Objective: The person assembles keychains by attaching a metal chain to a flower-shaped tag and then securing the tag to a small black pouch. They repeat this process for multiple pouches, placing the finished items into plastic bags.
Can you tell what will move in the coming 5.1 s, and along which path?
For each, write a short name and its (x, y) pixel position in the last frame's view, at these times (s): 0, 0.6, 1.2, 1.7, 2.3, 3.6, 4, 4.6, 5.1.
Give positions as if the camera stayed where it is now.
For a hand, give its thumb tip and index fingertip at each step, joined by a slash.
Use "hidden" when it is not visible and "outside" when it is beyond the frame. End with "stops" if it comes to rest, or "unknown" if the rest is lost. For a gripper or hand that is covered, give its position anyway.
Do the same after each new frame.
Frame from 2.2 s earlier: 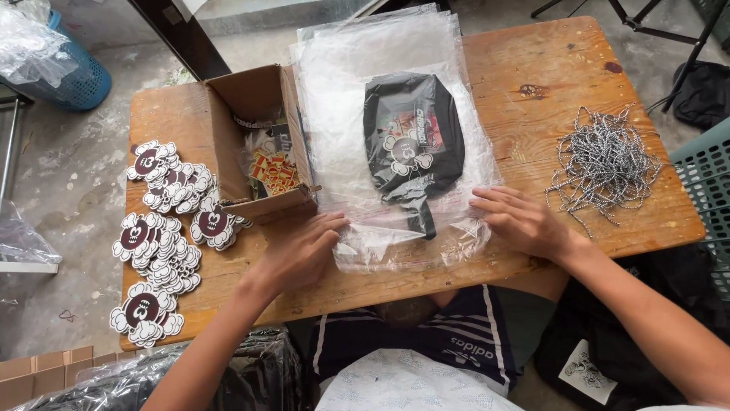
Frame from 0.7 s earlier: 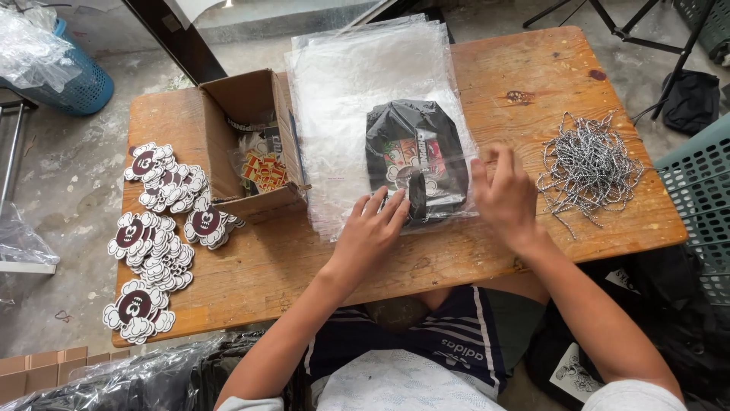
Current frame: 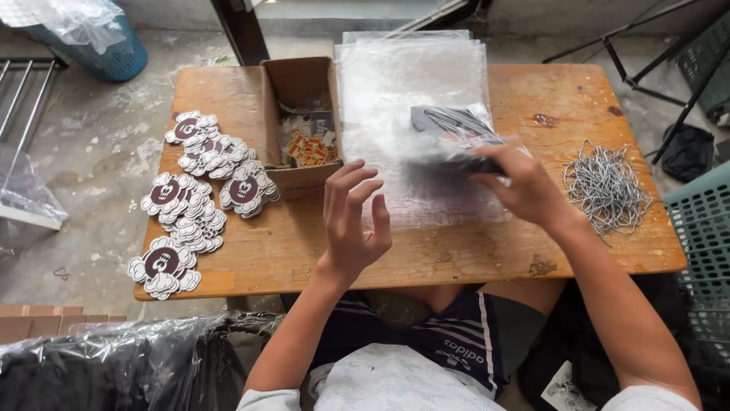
black pouch in clear plastic bag: (454, 146) (323, 301) (211, 410) (217, 392) (221, 375) stops
black pouch with white Shanks patch: hidden hidden hidden hidden hidden (690, 299) outside (467, 194) (447, 122)
left hand: (380, 196)/(385, 183) (267, 321)/(233, 301) outside outside (285, 348)/(288, 349) (714, 336)/(720, 324) outside (476, 166)/(483, 152) (414, 131)/(410, 99)
right hand: (473, 177)/(473, 150) (402, 273)/(382, 260) (212, 344)/(217, 334) (200, 341)/(199, 329) (378, 321)/(373, 314) (721, 350)/(727, 350) outside (549, 148)/(615, 68) (526, 106)/(525, 116)

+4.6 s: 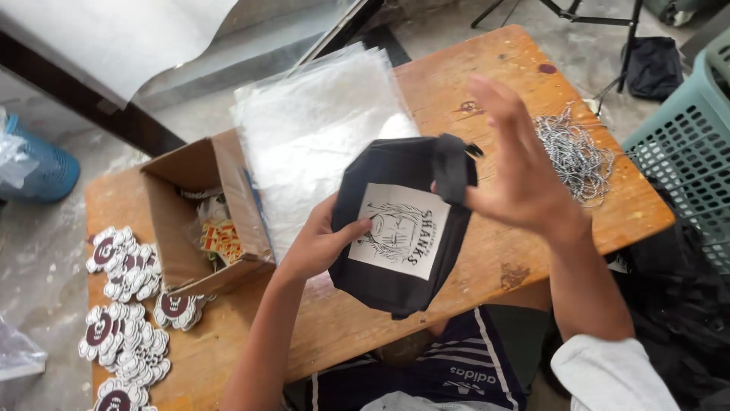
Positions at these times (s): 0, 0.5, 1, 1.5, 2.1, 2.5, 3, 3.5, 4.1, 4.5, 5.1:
black pouch with white Shanks patch: (399, 226) (361, 150) (368, 200) (345, 192) (348, 186) stops
left hand: (373, 219)/(379, 198) (302, 195)/(290, 159) (276, 188)/(275, 172) (350, 209)/(358, 189) (370, 221)/(379, 218) (366, 223)/(375, 221) (233, 299)/(235, 292) outside/(166, 405) outside outside outside
right hand: (441, 178)/(466, 82) (423, 118)/(428, 128) (404, 175)/(399, 163) (465, 123)/(467, 126) (513, 132)/(525, 140) (554, 56)/(550, 63) (310, 162)/(294, 169) (189, 315)/(178, 315) (205, 318)/(196, 308) (74, 378)/(91, 314) (152, 333)/(150, 326)

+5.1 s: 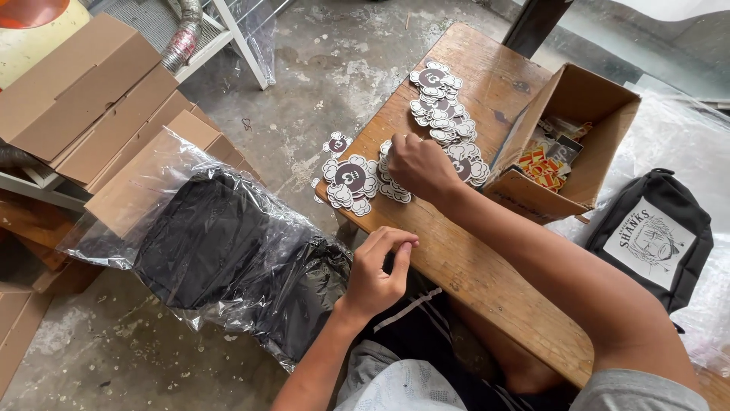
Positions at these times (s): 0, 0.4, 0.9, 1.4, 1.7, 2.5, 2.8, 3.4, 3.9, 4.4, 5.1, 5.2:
flower-shaped brown and white tag: (395, 160) (413, 150) (582, 231) (729, 256) (721, 258) (682, 268) (695, 265) (690, 270) (697, 273) (709, 291) (667, 277) (667, 273)
metal ball chain: hidden hidden hidden hidden outside (709, 270) (725, 267) (696, 269) (714, 288) outside hidden hidden
left hand: (407, 242)/(418, 242) (419, 231)/(431, 235) (532, 239)/(533, 226) (716, 268)/(705, 262) (690, 264)/(690, 262) (672, 272)/(671, 270) (665, 266)/(669, 268) (678, 261)/(664, 267) (681, 266)/(665, 269) (603, 292)/(631, 286) (632, 279)/(635, 274) (645, 278)/(618, 275)
right hand: (404, 163)/(406, 158) (421, 155)/(423, 159) (576, 259)/(563, 254) outside outside (713, 272)/(717, 270) (728, 275)/outside (705, 287)/(697, 273) outside outside (654, 296)/(666, 307) (656, 296)/(669, 309)

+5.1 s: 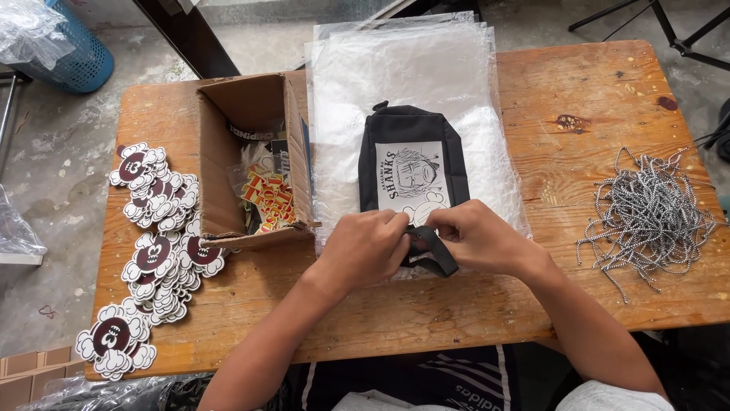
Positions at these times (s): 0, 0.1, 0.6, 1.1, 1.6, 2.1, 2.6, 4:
flower-shaped brown and white tag: (424, 215) (419, 215) (418, 215) (419, 231) (431, 226) (442, 222) (434, 220) (445, 218)
metal ball chain: hidden hidden hidden (404, 244) (436, 227) (426, 218) (424, 209) (419, 224)
left hand: (403, 237)/(402, 231) (406, 232)/(390, 244) (404, 245)/(406, 258) (377, 236)/(371, 253) (399, 216)/(393, 227) (421, 217)/(420, 207) (421, 216)/(427, 208) (425, 225)/(425, 218)
right hand: (425, 241)/(436, 246) (421, 244)/(436, 248) (419, 245)/(426, 249) (434, 234)/(428, 229) (446, 210)/(441, 212) (437, 214)/(426, 207) (429, 210)/(426, 202) (424, 230)/(421, 218)

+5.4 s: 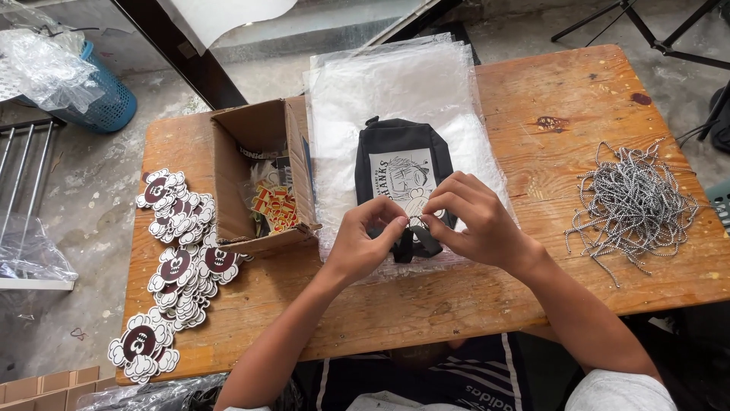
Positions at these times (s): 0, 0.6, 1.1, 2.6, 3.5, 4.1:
right hand: (424, 213)/(424, 216) (420, 221)/(416, 222) (418, 216)/(413, 211) (414, 219)/(413, 219) (422, 213)/(420, 213) (419, 206)/(420, 199)

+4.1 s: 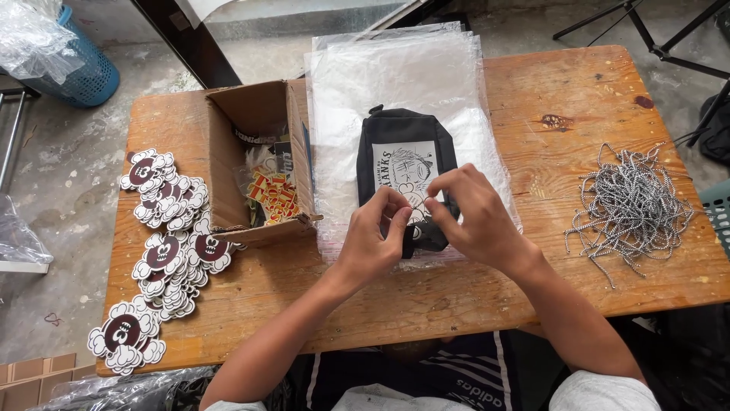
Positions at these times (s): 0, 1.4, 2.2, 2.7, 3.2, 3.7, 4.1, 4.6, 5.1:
black pouch with white Shanks patch: (406, 175) (409, 177) (412, 180) (482, 223) (503, 267) (495, 302) (460, 222) (458, 218) (431, 151)
flower-shaped brown and white tag: (415, 203) (391, 196) (405, 201) (476, 239) (503, 279) (497, 315) (456, 227) (443, 224) (425, 155)
metal ball chain: (420, 210) (399, 235) (422, 243) (492, 293) (532, 328) (546, 371) (468, 267) (441, 262) hidden
clear plastic bag: hidden hidden (401, 138) (401, 138) (403, 157) (417, 169) (412, 168) (412, 175) (418, 173)
left hand: (410, 209)/(411, 211) (387, 210)/(378, 197) (400, 188)/(392, 185) (419, 211)/(409, 244) (373, 232)/(378, 227) (413, 225)/(406, 230) (430, 245)/(431, 242) (418, 224)/(416, 224) (412, 241)/(424, 245)
right hand: (426, 200)/(427, 192) (418, 265)/(421, 251) (468, 175)/(473, 178) (513, 272)/(519, 242) (546, 303)/(551, 274) (558, 331)/(552, 300) (485, 249)/(483, 225) (468, 254)/(465, 228) (443, 188)/(441, 174)

